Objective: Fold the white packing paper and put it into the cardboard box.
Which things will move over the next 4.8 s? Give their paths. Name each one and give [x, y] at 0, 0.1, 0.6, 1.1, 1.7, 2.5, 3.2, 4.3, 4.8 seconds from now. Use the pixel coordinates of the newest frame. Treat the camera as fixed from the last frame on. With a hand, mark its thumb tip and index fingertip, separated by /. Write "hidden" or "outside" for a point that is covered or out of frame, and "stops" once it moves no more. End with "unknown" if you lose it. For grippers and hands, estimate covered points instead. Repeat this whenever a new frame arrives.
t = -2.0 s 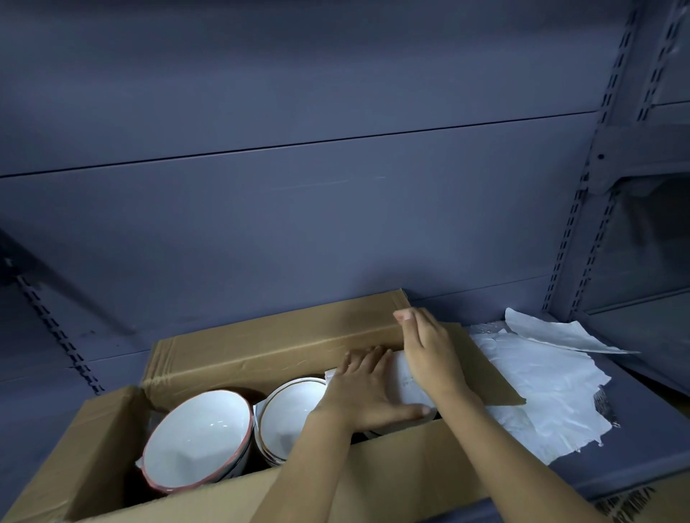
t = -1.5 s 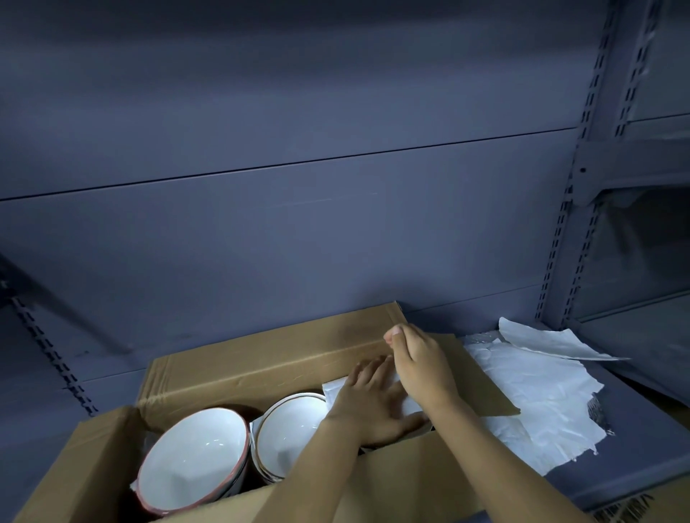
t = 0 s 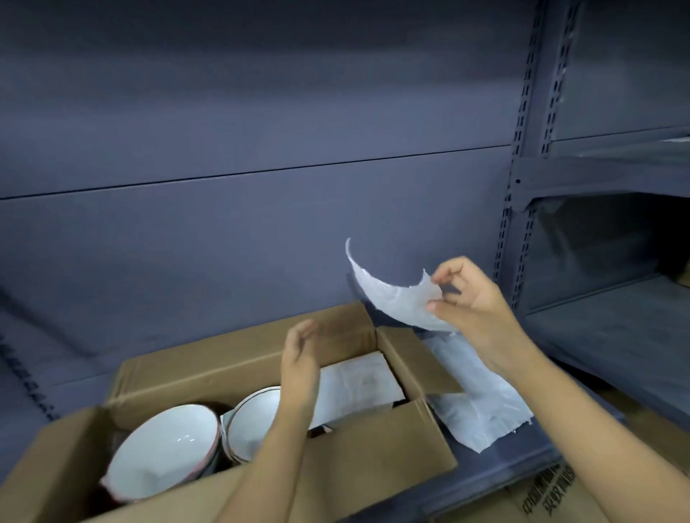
white packing paper sheet: [397, 299] [368, 316] [353, 387] [352, 418] [358, 412] [353, 399] [362, 400] [328, 409] [328, 409]
left hand: [314, 342]/[320, 320] [282, 330]/[293, 318] [288, 363]/[331, 386] [325, 388]/[334, 408] [332, 397]/[334, 384] [337, 413]/[323, 381] [339, 419]/[360, 377] [365, 403]/[364, 383] [409, 389]/[406, 352]
right hand: [428, 303]/[431, 285] [403, 320]/[403, 289] [396, 326]/[369, 353] [349, 373]/[369, 382] [358, 381]/[361, 403] [390, 369]/[379, 367] [398, 378]/[374, 357] [395, 363]/[379, 365] [405, 351]/[395, 343]

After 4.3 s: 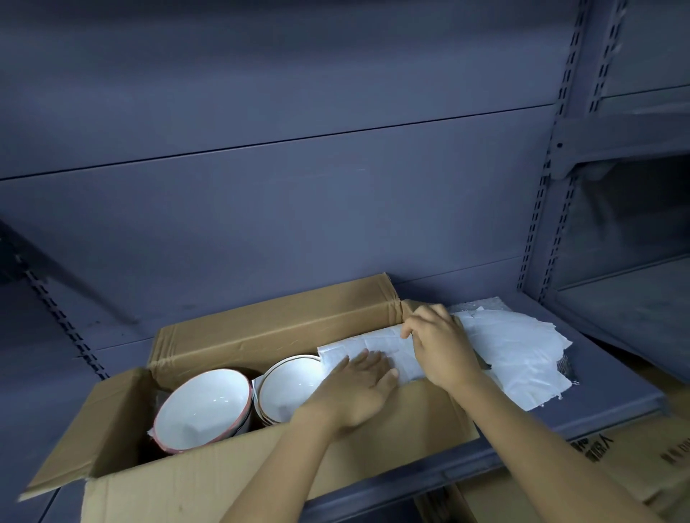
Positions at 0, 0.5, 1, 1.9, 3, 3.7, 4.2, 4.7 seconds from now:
white packing paper sheet: hidden [514, 339] [514, 339] [492, 336] [288, 331] [291, 333] [286, 335] [294, 340]
left hand: [391, 371]/[390, 353] [436, 358]/[434, 323] [465, 360]/[452, 360] [462, 360]/[451, 361] [218, 328]/[241, 322] [239, 346]/[261, 336] [242, 344]/[261, 339] [252, 354]/[263, 346]
right hand: [421, 335]/[406, 336] [433, 322]/[422, 314] [475, 394]/[492, 341] [518, 339]/[513, 356] [333, 310]/[316, 315] [338, 320]/[317, 309] [334, 313]/[317, 309] [336, 320]/[327, 320]

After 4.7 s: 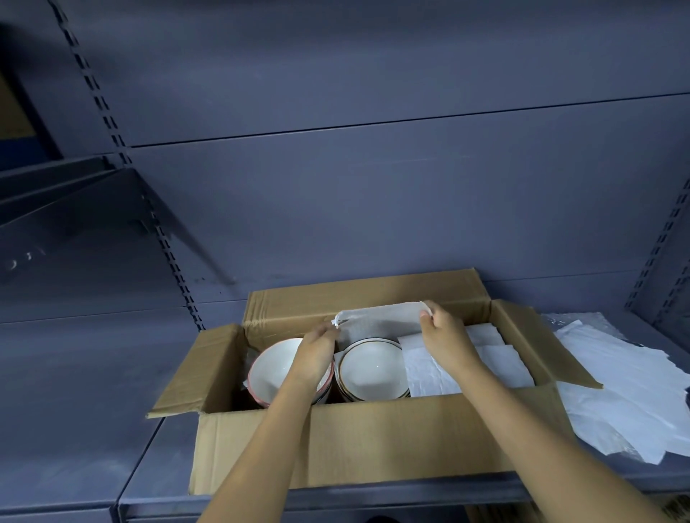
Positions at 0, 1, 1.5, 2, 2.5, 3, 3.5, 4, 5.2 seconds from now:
white packing paper sheet: [381, 322] [374, 340] [369, 343] [380, 366] [380, 362] [390, 356] [388, 352] [389, 352] [393, 356]
left hand: [339, 329]/[348, 324] [335, 348]/[362, 324] [346, 334]/[369, 309] [374, 319]/[372, 335] [372, 323]/[379, 342] [403, 371]/[398, 333] [371, 354]/[381, 332] [396, 370]/[384, 326] [380, 327]/[384, 316]
right hand: [424, 309]/[412, 307] [395, 325]/[383, 312] [384, 338]/[389, 343] [387, 332]/[389, 337] [389, 317]/[393, 331] [394, 336]/[396, 342] [392, 333]/[394, 341] [384, 346]/[382, 329] [412, 312]/[399, 303]

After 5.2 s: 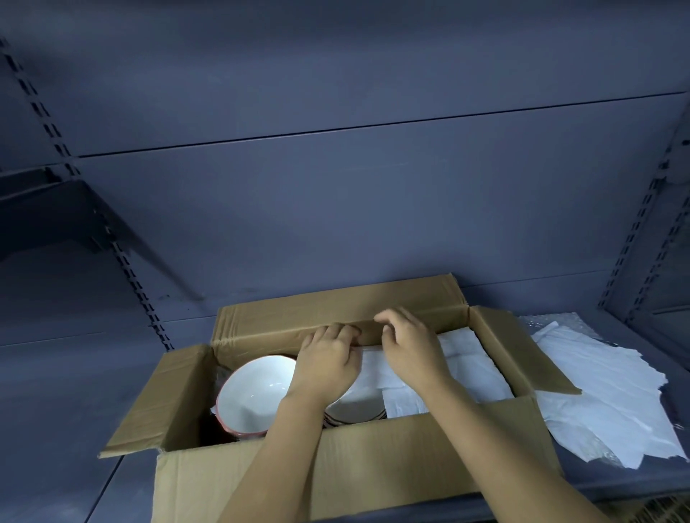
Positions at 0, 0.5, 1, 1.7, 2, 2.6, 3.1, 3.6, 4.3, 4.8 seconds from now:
white packing paper sheet: [604, 372] [604, 372] [604, 372] [608, 369] [616, 368] [631, 343] [385, 345] [366, 373] [376, 401] [369, 413]
left hand: [356, 342]/[361, 329] [528, 376]/[528, 355] [565, 396]/[532, 379] [564, 395]/[534, 372] [562, 395]/[537, 370] [517, 339]/[499, 319] [325, 326]/[355, 335] [308, 346]/[345, 356] [341, 372]/[334, 378] [355, 398]/[354, 412]
right hand: [388, 324]/[376, 315] [601, 350]/[593, 331] [577, 428]/[589, 374] [593, 403]/[581, 379] [598, 378]/[602, 366] [627, 367]/[634, 341] [429, 354]/[411, 332] [426, 334]/[392, 357] [414, 350]/[399, 392] [388, 371]/[386, 398]

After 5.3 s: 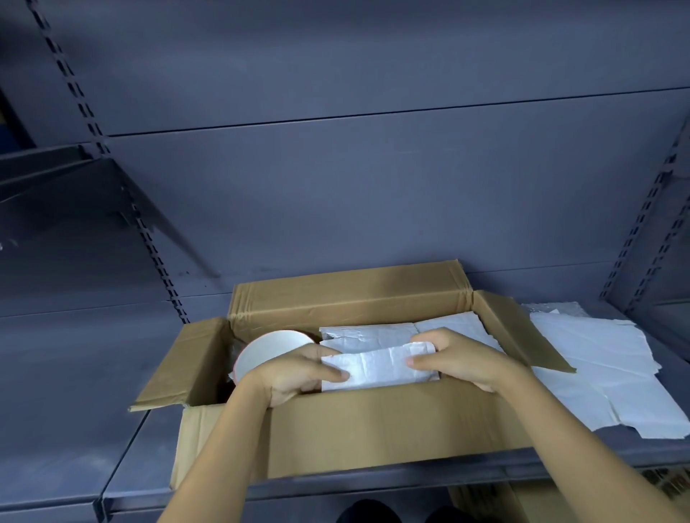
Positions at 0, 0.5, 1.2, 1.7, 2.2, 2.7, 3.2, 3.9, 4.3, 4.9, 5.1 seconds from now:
white packing paper sheet: hidden hidden [604, 344] [604, 344] [604, 344] [594, 347] [594, 305] [451, 285] [342, 296] [282, 304] [287, 312]
curled white packing paper sheet: hidden hidden [655, 410] [655, 410] [650, 403] [645, 395] [640, 388] [600, 329] stops
left hand: [352, 381]/[353, 373] [349, 352]/[342, 350] [337, 349]/[326, 340] [498, 358]/[495, 345] [557, 353]/[530, 362] [546, 353]/[526, 360] [544, 354]/[528, 362] [405, 295]/[403, 280] [301, 300]/[309, 295] [253, 313]/[255, 303] [250, 320]/[251, 312]
right hand: [405, 362]/[429, 363] [404, 347]/[410, 336] [413, 337]/[416, 329] [510, 332]/[507, 322] [620, 387]/[606, 361] [604, 384]/[610, 350] [648, 337]/[630, 331] [485, 307]/[475, 303] [385, 303]/[381, 312] [336, 306]/[326, 313] [332, 309]/[326, 306]

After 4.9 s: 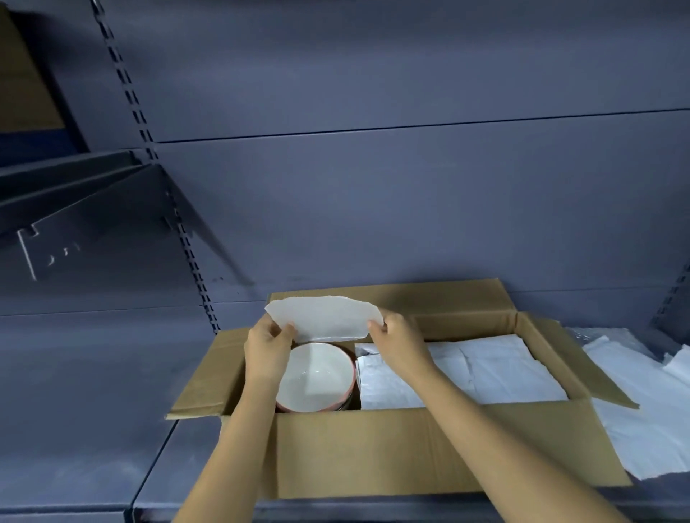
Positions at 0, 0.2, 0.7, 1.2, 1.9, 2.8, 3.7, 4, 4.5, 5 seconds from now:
white packing paper sheet: [323, 318] [327, 326] [313, 326] [318, 340] [320, 344] [314, 354] [335, 354] stops
curled white packing paper sheet: [679, 364] [679, 364] [679, 364] [679, 364] [679, 364] [679, 364] [679, 364] [679, 364] [679, 364] outside
left hand: [289, 325]/[291, 314] [286, 332]/[286, 323] [273, 329]/[278, 315] [271, 344]/[281, 328] [289, 353]/[301, 338] [332, 363]/[326, 332] [332, 346]/[340, 329] [492, 359]/[492, 353] [659, 434]/[661, 423] [645, 395]/[641, 373]
right hand: [375, 321]/[365, 329] [371, 325]/[363, 321] [365, 331]/[357, 342] [373, 338]/[345, 326] [361, 350]/[338, 338] [345, 362]/[333, 332] [388, 334]/[374, 333] [526, 354]/[514, 352] outside outside

